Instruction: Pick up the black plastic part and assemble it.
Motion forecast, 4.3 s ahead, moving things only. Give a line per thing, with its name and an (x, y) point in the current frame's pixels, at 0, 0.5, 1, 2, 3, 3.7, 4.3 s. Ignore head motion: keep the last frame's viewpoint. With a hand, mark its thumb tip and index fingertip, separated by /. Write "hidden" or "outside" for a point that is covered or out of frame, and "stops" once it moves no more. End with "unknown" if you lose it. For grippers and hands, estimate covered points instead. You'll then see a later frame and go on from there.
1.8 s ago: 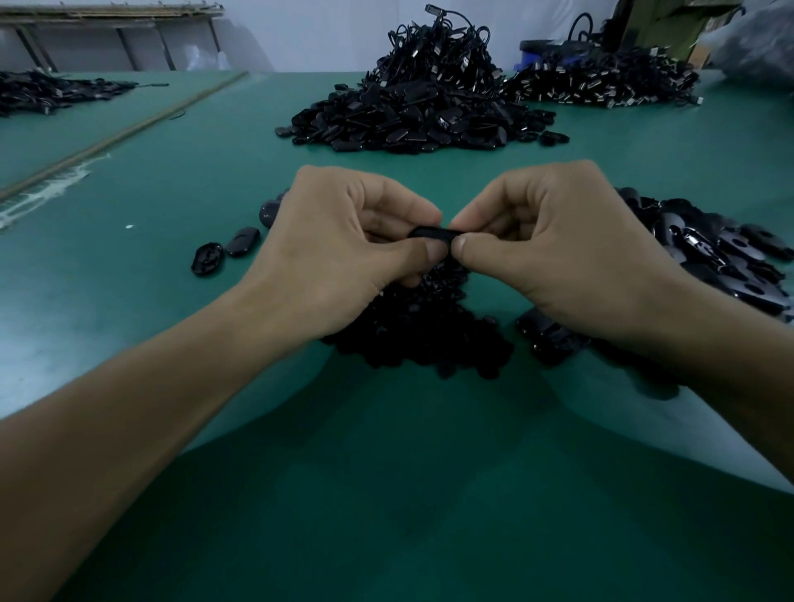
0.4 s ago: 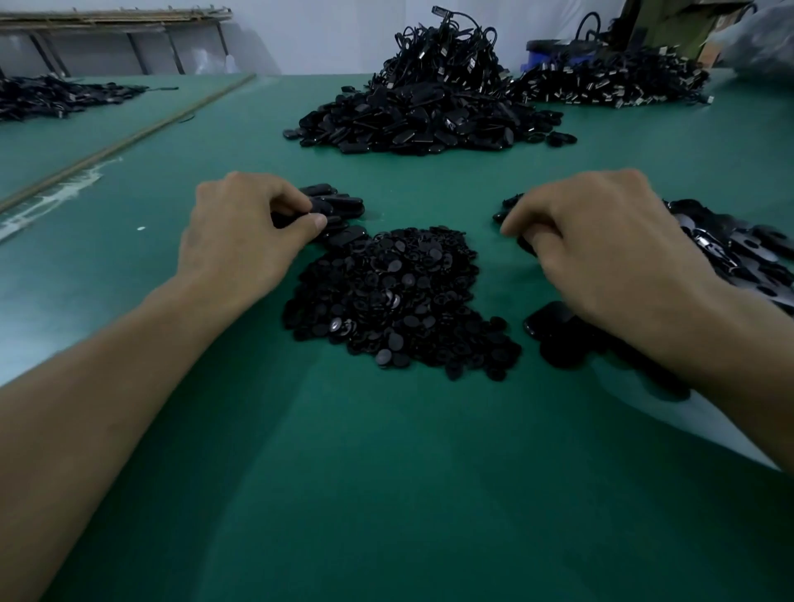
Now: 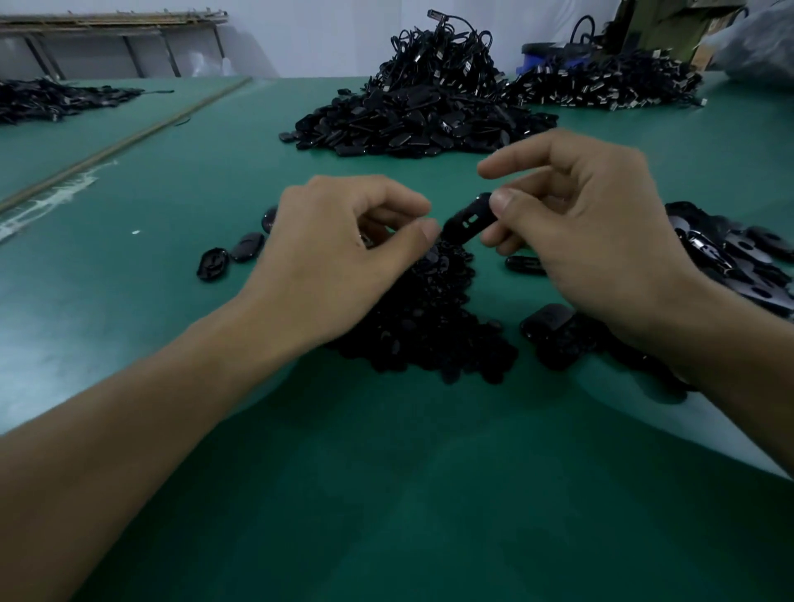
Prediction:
black oval plastic switch shell: (470, 218) (449, 226) (417, 216) (418, 218) (430, 223) (449, 223) (449, 221)
small round black plastic button: hidden hidden (469, 268) (473, 229) (455, 230) hidden hidden
left hand: (433, 220)/(434, 211) (433, 228)/(441, 207) (406, 216)/(407, 202) (408, 223)/(409, 207) (422, 236)/(422, 213) (447, 242)/(450, 212) (453, 234)/(466, 200)
right hand: (501, 192)/(484, 171) (460, 225)/(465, 212) (460, 274)/(455, 273) (478, 220)/(457, 219) (455, 232)/(450, 220) (461, 221)/(497, 196) (464, 225)/(506, 209)

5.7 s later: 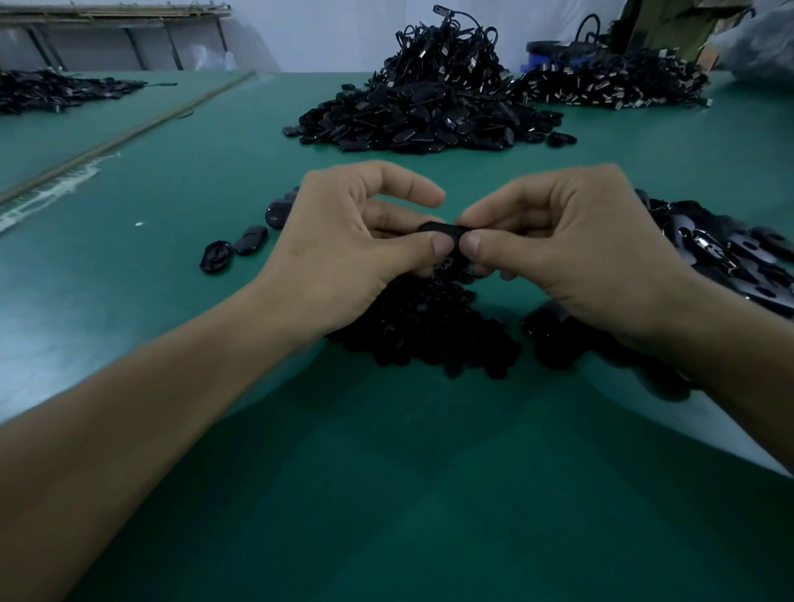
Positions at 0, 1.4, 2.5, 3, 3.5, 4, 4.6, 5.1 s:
black oval plastic switch shell: (447, 236) (308, 203) hidden hidden hidden hidden hidden hidden
black oval plastic switch shell: hidden (527, 260) (462, 223) (454, 225) (436, 204) (411, 186) (431, 199) (445, 209)
small round black plastic button: hidden hidden hidden hidden hidden (462, 273) (474, 222) (462, 219)
left hand: (445, 251)/(436, 208) (311, 191)/(300, 190) (435, 204)/(443, 225) (439, 223)/(443, 220) (453, 227)/(452, 226) (422, 204)/(409, 180) (430, 218)/(420, 204) (430, 218)/(439, 202)
right hand: (460, 243)/(459, 229) (534, 258)/(507, 241) (447, 234)/(422, 209) (463, 226)/(469, 213) (462, 229)/(460, 219) (457, 276)/(455, 278) (475, 221)/(467, 219) (463, 226)/(466, 218)

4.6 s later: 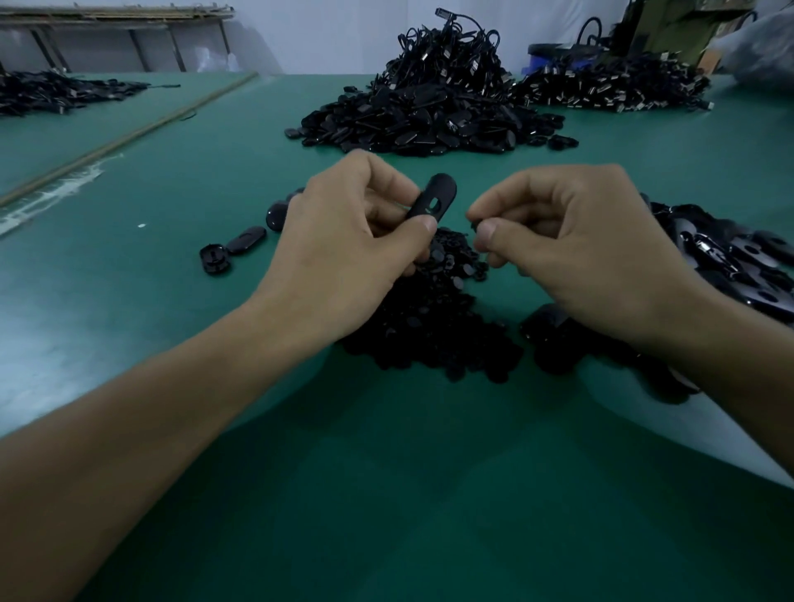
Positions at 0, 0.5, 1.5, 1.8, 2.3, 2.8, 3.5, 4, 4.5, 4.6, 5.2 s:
black oval plastic switch shell: (432, 202) (446, 212) (458, 227) (448, 226) (429, 224) (441, 223) (445, 232) (422, 222) (318, 204) (323, 205) (318, 211)
left hand: (431, 221)/(421, 207) (431, 221)/(440, 205) (453, 237)/(471, 214) (445, 237)/(463, 214) (436, 226)/(447, 209) (444, 236)/(439, 209) (449, 242)/(441, 214) (413, 225)/(412, 205) (322, 205)/(321, 185) (328, 205)/(317, 185) (339, 209)/(328, 200)
right hand: (476, 224)/(468, 222) (464, 229)/(467, 221) (461, 232)/(498, 220) (451, 236)/(497, 228) (450, 240)/(456, 227) (457, 233)/(456, 222) (458, 237)/(463, 231) (498, 221)/(461, 207) (543, 254)/(526, 237) (540, 253)/(528, 228) (520, 251)/(526, 227)

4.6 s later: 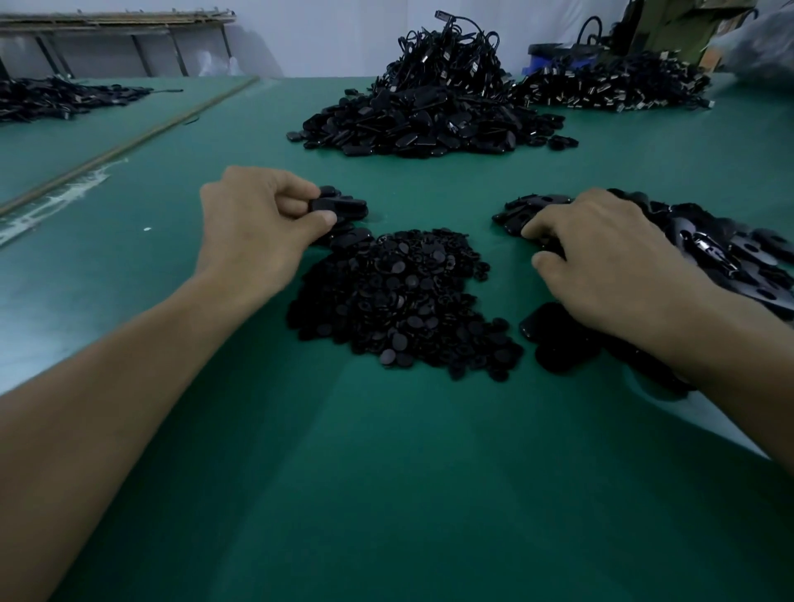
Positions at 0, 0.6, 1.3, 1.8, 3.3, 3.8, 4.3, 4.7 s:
black oval plastic switch shell: hidden (521, 249) (461, 241) (438, 211) (432, 215) (433, 204) (432, 220) (433, 232)
small round black plastic button: hidden hidden hidden hidden (483, 225) (492, 235) (477, 205) (461, 227)
left hand: (330, 207)/(319, 187) (341, 211)/(330, 202) (450, 229)/(449, 201) (430, 217)/(426, 201) (421, 213)/(428, 192) (421, 214)/(429, 188) (426, 227)/(433, 196) (424, 236)/(431, 214)
right hand: (540, 252)/(529, 228) (520, 250)/(526, 227) (467, 237)/(452, 193) (484, 224)/(476, 206) (466, 236)/(473, 213) (486, 251)/(485, 238) (477, 226)/(473, 205) (463, 213)/(466, 228)

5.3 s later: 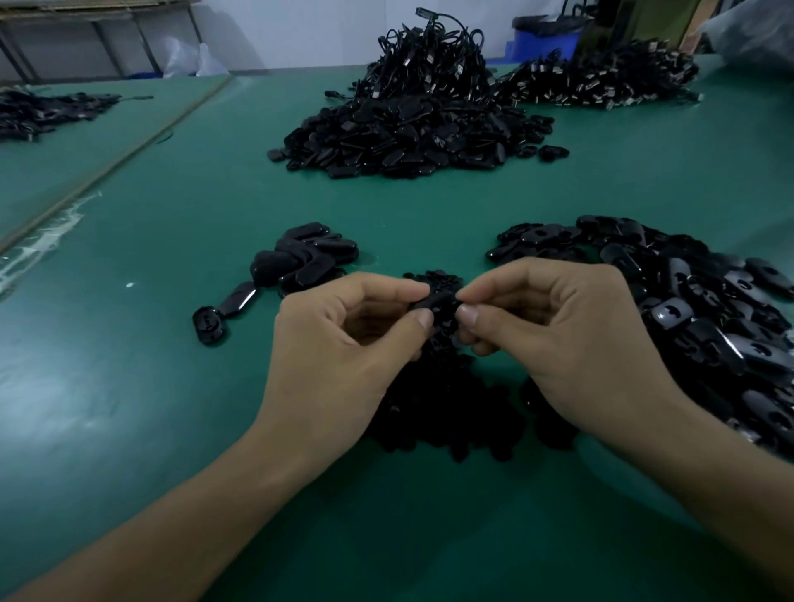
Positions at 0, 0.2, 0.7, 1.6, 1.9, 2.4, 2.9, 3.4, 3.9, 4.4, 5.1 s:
black oval plastic switch shell: (437, 308) (436, 307) (441, 306) (433, 322) (436, 321) (431, 323) (428, 329) (303, 258) (295, 264) (289, 270) (289, 270)
black oval plastic switch shell: hidden hidden hidden hidden hidden hidden hidden (517, 293) (527, 303) (446, 315) (430, 294)
left hand: (426, 316)/(432, 297) (431, 314)/(437, 291) (438, 320)/(451, 296) (444, 330)/(449, 292) (444, 329)/(442, 301) (440, 328)/(445, 303) (429, 333)/(437, 309) (310, 268)/(315, 240) (299, 270)/(284, 245) (417, 276)/(424, 285) (415, 300)/(422, 278)
right hand: (454, 313)/(458, 305) (446, 313)/(450, 307) (445, 316)/(462, 312) (447, 321)/(439, 311) (446, 332)/(445, 313) (443, 330)/(444, 319) (440, 330)/(438, 328) (516, 303)/(515, 285) (519, 301)/(499, 268) (445, 319)/(445, 310) (441, 325)/(444, 281)

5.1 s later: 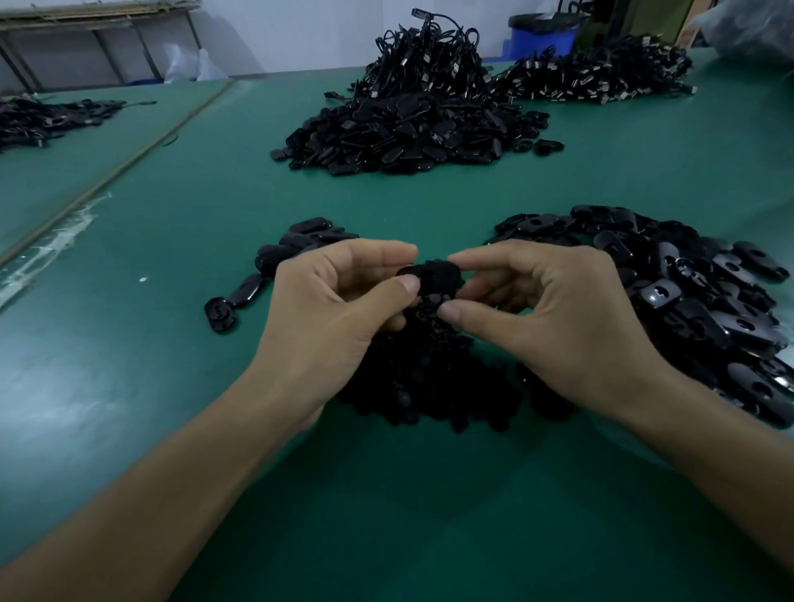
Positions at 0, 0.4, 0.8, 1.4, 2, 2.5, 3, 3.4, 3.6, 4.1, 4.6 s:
black oval plastic switch shell: (431, 277) (433, 261) (380, 248) (414, 260) (415, 269) (435, 280) (438, 283) (426, 294) (420, 298) (436, 295) (435, 301)
small round black plastic button: hidden hidden hidden (464, 334) (463, 302) (450, 281) hidden hidden hidden hidden hidden
left hand: (417, 283)/(423, 261) (447, 288)/(430, 248) (391, 256)/(394, 217) (410, 274)/(410, 247) (407, 282)/(409, 261) (437, 294)/(443, 268) (440, 298)/(453, 273) (434, 302)/(445, 278) (428, 303)/(441, 281) (442, 312)/(443, 285) (440, 318)/(439, 291)
right hand: (442, 306)/(444, 265) (458, 279)/(451, 280) (461, 324)/(457, 318) (460, 334)/(452, 339) (464, 294)/(440, 294) (448, 283)/(448, 276) (449, 296)/(445, 290) (452, 300)/(448, 303) (446, 303)/(437, 301) (448, 301)/(452, 288) (446, 311)/(453, 300)

